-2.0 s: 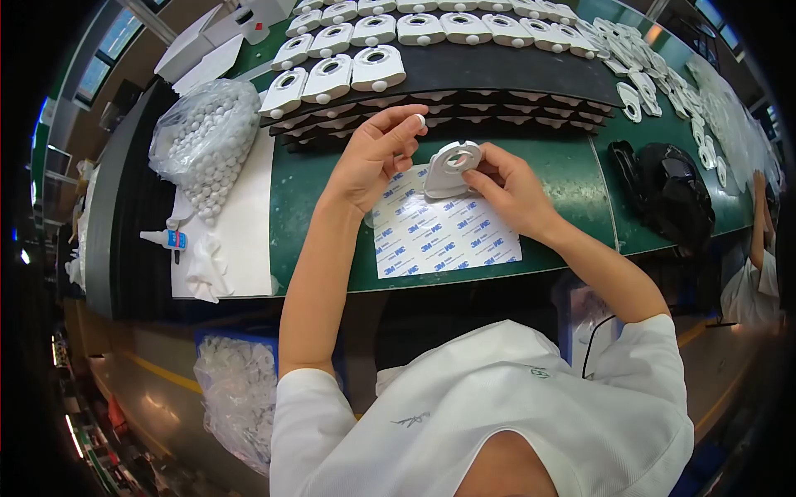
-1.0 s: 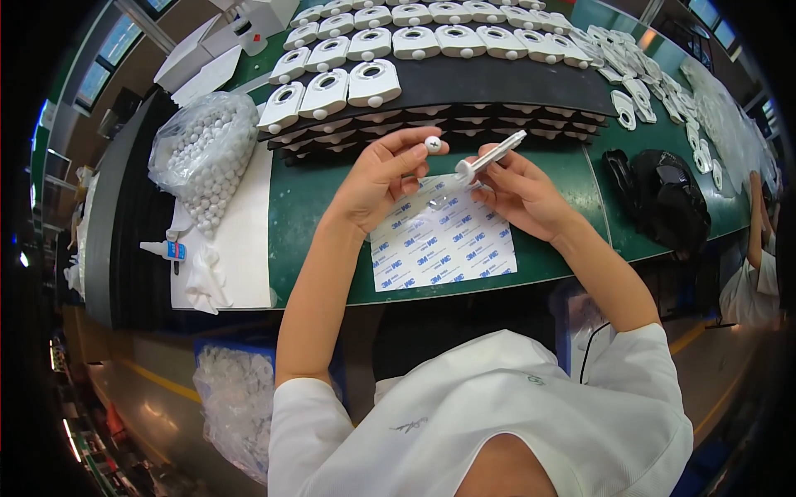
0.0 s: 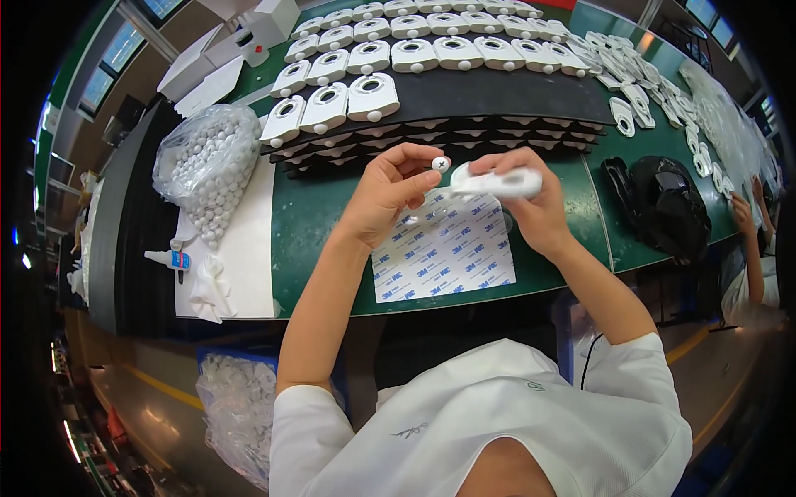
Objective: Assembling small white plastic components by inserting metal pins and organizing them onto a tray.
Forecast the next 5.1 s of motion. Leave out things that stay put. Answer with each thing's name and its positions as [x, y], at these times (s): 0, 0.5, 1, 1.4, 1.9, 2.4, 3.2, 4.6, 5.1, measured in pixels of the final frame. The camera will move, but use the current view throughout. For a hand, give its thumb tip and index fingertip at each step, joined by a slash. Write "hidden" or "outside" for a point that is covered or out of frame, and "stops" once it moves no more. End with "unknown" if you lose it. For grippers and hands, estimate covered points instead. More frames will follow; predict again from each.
white plastic housing with round hole: [495, 183] [491, 162] [472, 162] [470, 149] [429, 91] [423, 90] stops
white plastic housing with round hole: [622, 117] [622, 117] [622, 117] [622, 117] [622, 117] [622, 117] [614, 116] [449, 182] [446, 195]
small white ball knob: [442, 164] [446, 174] [449, 187] [442, 152] [433, 111] [428, 110] stops
handful of small white ball knobs: hidden hidden hidden hidden hidden hidden hidden [327, 151] [402, 161]
left hand: [440, 178]/[439, 156] [448, 192]/[442, 168] [459, 202]/[445, 177] [415, 148]/[416, 140] [370, 130]/[401, 145] [369, 131]/[396, 144] [189, 132]/[178, 140] [304, 87]/[338, 82] [398, 122]/[424, 115]
right hand: [493, 189]/[497, 173] [494, 169]/[483, 156] [485, 176]/[471, 165] [493, 160]/[476, 168] [438, 80]/[436, 79] [450, 82]/[456, 73] [612, 118]/[632, 117] [472, 190]/[467, 181] [464, 198]/[461, 188]

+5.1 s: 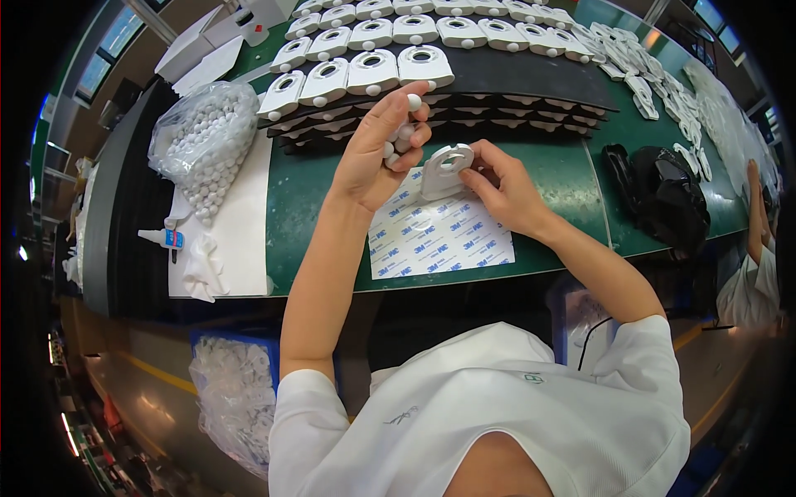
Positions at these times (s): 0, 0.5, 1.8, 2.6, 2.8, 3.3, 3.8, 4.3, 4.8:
white plastic housing with round hole: [445, 173] [436, 186] [515, 124] [506, 125] [489, 126] [493, 69] [475, 68] stops
handful of small white ball knobs: [402, 134] [400, 135] [429, 139] [421, 149] stops
left hand: [399, 94]/[425, 90] [414, 110]/[424, 92] [452, 136]/[455, 124] [467, 155]/[458, 145] [470, 165]/[450, 157] [463, 151]/[451, 151] [442, 146]/[444, 135] [424, 111]/[444, 134] [436, 122]/[444, 122]
right hand: [464, 175]/[460, 165] [459, 182]/[454, 169] [511, 138]/[509, 123] [505, 138]/[498, 118] [501, 146]/[489, 124] [508, 68]/[504, 52] [504, 52]/[503, 51] [596, 94]/[586, 78] [604, 134]/[609, 111]

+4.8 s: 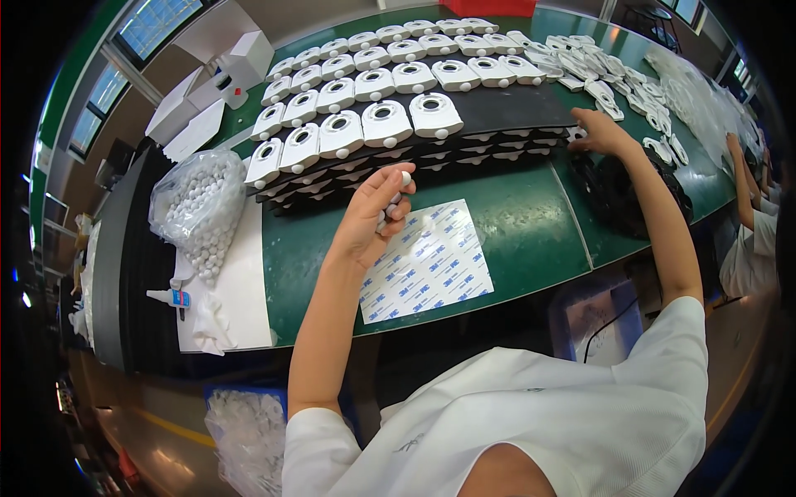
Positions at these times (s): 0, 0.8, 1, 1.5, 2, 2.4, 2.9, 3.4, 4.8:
white plastic housing with round hole: [577, 133] [538, 191] [479, 197] [419, 218] [415, 229] [469, 167] [466, 171] [463, 168] [470, 103]
handful of small white ball knobs: [392, 203] [389, 191] [383, 189] [377, 192] [379, 191] [388, 191] [390, 196] [389, 197] [407, 200]
left hand: [402, 174]/[411, 172] [394, 168]/[403, 162] [391, 170]/[392, 156] [378, 162]/[390, 154] [385, 167]/[392, 156] [415, 191]/[411, 169] [428, 203]/[421, 184] [433, 210]/[422, 189] [444, 190]/[433, 149]
right hand: [571, 148]/[573, 124] [554, 199]/[553, 191] [499, 203]/[490, 193] [437, 221]/[433, 213] [436, 224]/[429, 214] [473, 175]/[458, 166] [471, 177]/[457, 167] [471, 178]/[458, 166] [482, 92]/[484, 87]

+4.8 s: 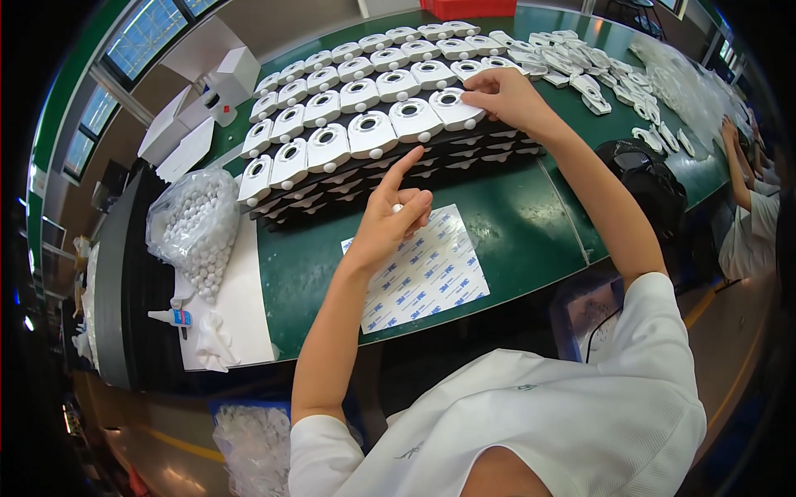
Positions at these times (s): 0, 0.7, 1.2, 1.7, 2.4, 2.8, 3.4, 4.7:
handful of small white ball knobs: [398, 209] [379, 214] [368, 217] [337, 228] hidden hidden hidden hidden
pile of white plastic housings: [582, 67] [582, 67] [586, 66] [586, 68] [581, 71] [575, 96] [573, 103] [580, 84]
left hand: [433, 197]/[421, 157] [392, 209]/[397, 178] [376, 214]/[376, 182] [343, 232]/[345, 217] [304, 245]/[305, 249] [303, 256]/[299, 259] [301, 248]/[298, 253] [312, 213]/[311, 202]
right hand: [466, 96]/[468, 91] [531, 74]/[524, 52] [508, 83]/[494, 71] [524, 51]/[519, 42] [536, 47]/[523, 40] [548, 43]/[559, 37] [602, 56]/[614, 53] [614, 92]/[622, 98]

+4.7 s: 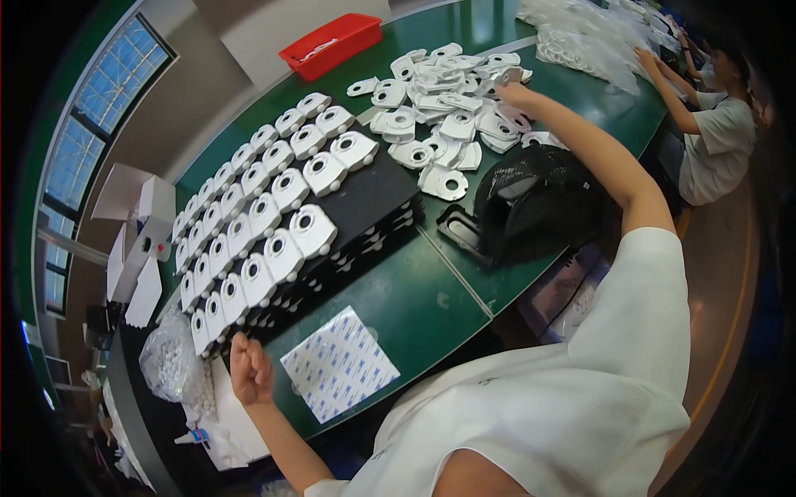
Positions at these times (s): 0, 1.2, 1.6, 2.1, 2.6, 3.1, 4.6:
white plastic housing with round hole: [507, 78] [403, 263] [323, 335] [315, 341] [318, 351] [323, 305] [313, 315]
handful of small white ball knobs: hidden [272, 342] [272, 345] [271, 344] [275, 343] [286, 337] [291, 341]
left hand: [244, 359]/[242, 348] [253, 326]/[276, 316] [259, 330]/[264, 309] [258, 329]/[264, 308] [268, 326]/[268, 304] [300, 335]/[295, 311] [330, 338]/[311, 329]
right hand: [500, 84]/[513, 84] [439, 235]/[434, 221] [348, 318]/[341, 310] [333, 327]/[328, 321] [335, 331]/[325, 325] [339, 296]/[326, 289] [334, 303]/[322, 290]

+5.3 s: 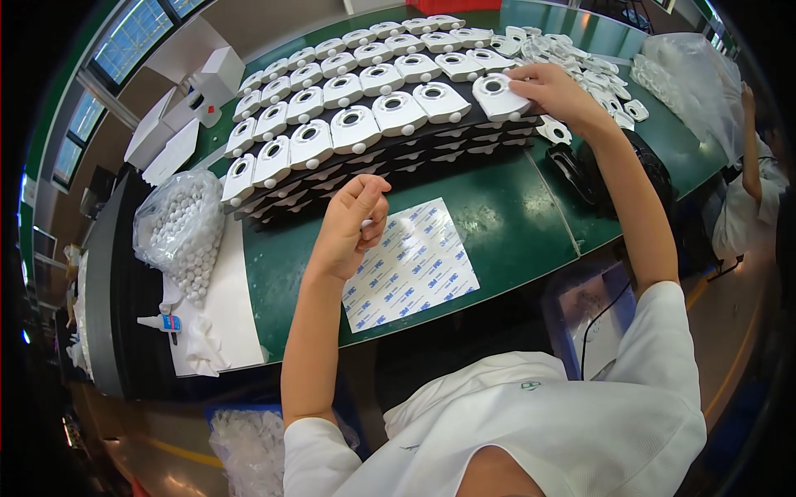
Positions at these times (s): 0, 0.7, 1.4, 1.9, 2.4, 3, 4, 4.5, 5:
white plastic housing with round hole: [500, 97] [482, 98] stops
white plastic housing with round hole: [553, 129] [550, 121] [504, 170] [393, 218] [398, 218] [430, 180] [438, 169] [429, 174] [516, 77]
handful of small white ball knobs: [366, 225] [367, 225] [366, 176] [352, 165] [358, 167] [380, 180] [400, 190] [408, 198] hidden
left hand: [379, 182]/[386, 193] [376, 186]/[386, 189] [364, 184]/[364, 168] [340, 171]/[355, 162] [350, 174]/[358, 156] [378, 189]/[379, 175] [399, 200]/[402, 181] [411, 214]/[406, 190] [396, 196]/[398, 179]
right hand: [509, 86]/[504, 79] [547, 137]/[553, 120] [514, 188]/[512, 169] [415, 215]/[408, 207] [418, 215]/[411, 207] [440, 186]/[423, 176] [447, 173]/[431, 166] [444, 176]/[429, 167] [536, 83]/[529, 63]

